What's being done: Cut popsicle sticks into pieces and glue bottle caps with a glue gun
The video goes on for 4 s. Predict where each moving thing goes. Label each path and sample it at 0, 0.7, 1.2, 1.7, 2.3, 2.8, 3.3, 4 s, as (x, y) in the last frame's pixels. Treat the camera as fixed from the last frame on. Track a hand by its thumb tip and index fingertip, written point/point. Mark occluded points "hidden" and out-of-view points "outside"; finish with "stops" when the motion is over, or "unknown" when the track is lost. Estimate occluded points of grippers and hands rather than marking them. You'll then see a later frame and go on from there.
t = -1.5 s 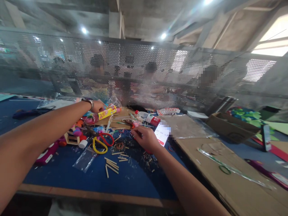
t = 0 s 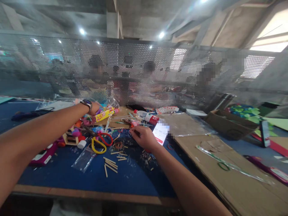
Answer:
left hand: (102, 113)/(103, 111) (100, 122)/(99, 121) (101, 119)/(101, 119) unknown
right hand: (131, 131)/(129, 133) (131, 131)/(130, 133) (131, 131)/(130, 133) (132, 131)/(130, 133) (131, 131)/(130, 133) (132, 131)/(130, 133) (132, 130)/(131, 132) (137, 127)/(135, 130)

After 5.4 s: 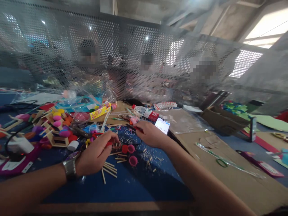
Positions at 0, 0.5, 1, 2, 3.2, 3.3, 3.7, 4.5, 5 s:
red and black utility knife: hidden (131, 134) (130, 138) (127, 145) (130, 147) stops
red bottle cap: (108, 144) (109, 139) (105, 140) (101, 144) (111, 140) (111, 142) (110, 142) stops
left hand: (113, 144)/(118, 142) (113, 143)/(111, 132) (110, 142)/(112, 135) (113, 141)/(115, 143) (113, 144)/(114, 141) (113, 146)/(114, 144) (112, 145)/(114, 147) (111, 146)/(112, 150) (111, 145)/(112, 150)
right hand: (136, 130)/(132, 131) (135, 137)/(126, 131) (136, 139)/(125, 128) (129, 146)/(121, 142) (127, 152)/(123, 142) stops

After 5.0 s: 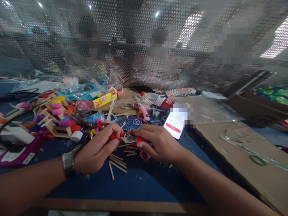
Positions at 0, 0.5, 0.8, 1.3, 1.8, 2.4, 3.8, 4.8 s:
red and black utility knife: (141, 140) (141, 141) (144, 145) (146, 160) (150, 160) (152, 161) (145, 140) (144, 141)
red bottle cap: (116, 136) (116, 135) (117, 135) (121, 141) (125, 146) (124, 149) (118, 140) (114, 138)
left hand: (117, 137)/(118, 142) (117, 137)/(117, 142) (119, 141)/(124, 126) (121, 146)/(127, 126) (124, 151)/(126, 154) (124, 152)/(123, 157) (124, 146)/(127, 137) (121, 143)/(122, 136)
right hand: (137, 144)/(129, 134) (135, 146)/(129, 135) (137, 157)/(129, 137) (135, 151)/(128, 145) (138, 153)/(132, 148) (140, 155)/(133, 147) (138, 153)/(135, 133) (137, 151)/(135, 136)

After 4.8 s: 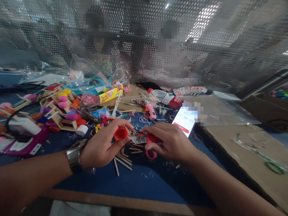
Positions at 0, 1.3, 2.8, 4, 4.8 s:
red and black utility knife: (152, 139) (147, 136) (176, 161) (185, 157) (178, 167)
red bottle cap: (121, 133) (123, 128) (126, 130) (127, 132) (128, 133)
left hand: (128, 139)/(128, 132) (125, 125)/(129, 127) (131, 126)/(127, 128) (128, 125)/(130, 131) (133, 131)/(130, 131)
right hand: (145, 149)/(141, 132) (147, 138)/(141, 132) (141, 155)/(141, 143) (152, 151)/(148, 141) (141, 159)/(140, 149)

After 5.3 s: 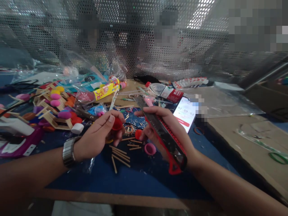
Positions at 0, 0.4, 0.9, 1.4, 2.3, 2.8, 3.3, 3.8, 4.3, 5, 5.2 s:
red and black utility knife: (162, 136) (151, 122) (153, 121) (145, 133) (138, 136) stops
red bottle cap: (117, 124) (113, 124) (115, 123) (115, 120) (113, 125) (114, 128) (115, 128) (114, 126) (113, 129) stops
left hand: (117, 114)/(122, 121) (125, 125)/(121, 124) (125, 124)/(124, 117) (117, 117)/(119, 118) (131, 142)/(121, 127) (131, 136)/(122, 131) (130, 135)/(123, 130) (129, 134)/(122, 123) (128, 132)/(121, 128) (129, 132)/(121, 129) (129, 132)/(121, 126)
right hand: (145, 130)/(144, 112) (142, 140)/(147, 97) (151, 118)/(148, 99) (142, 135)/(134, 125) (141, 139)/(130, 131) (141, 138)/(130, 132) (139, 139)/(129, 131) (136, 138)/(127, 130) stops

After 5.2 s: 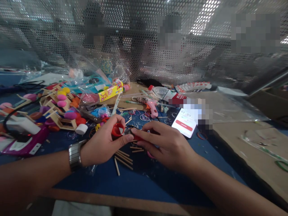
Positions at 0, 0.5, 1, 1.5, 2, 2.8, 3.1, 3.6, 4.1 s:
red bottle cap: (117, 130) (117, 127) (117, 128) (116, 126) (116, 126) (115, 128) (117, 123) (117, 122) (116, 125)
left hand: (133, 134)/(125, 128) (134, 135)/(123, 126) (133, 134)/(123, 125) (134, 134)/(122, 126) (133, 133)/(121, 121) (131, 131)/(122, 127) (132, 132)/(120, 114) (128, 128)/(124, 115) (129, 129)/(123, 122)
right hand: (140, 140)/(132, 131) (138, 139)/(130, 130) (139, 140)/(130, 130) (137, 141)/(128, 129) (139, 139)/(130, 127) (137, 141)/(127, 128) (138, 137)/(129, 124) (137, 138)/(129, 125) (136, 140)/(128, 127)

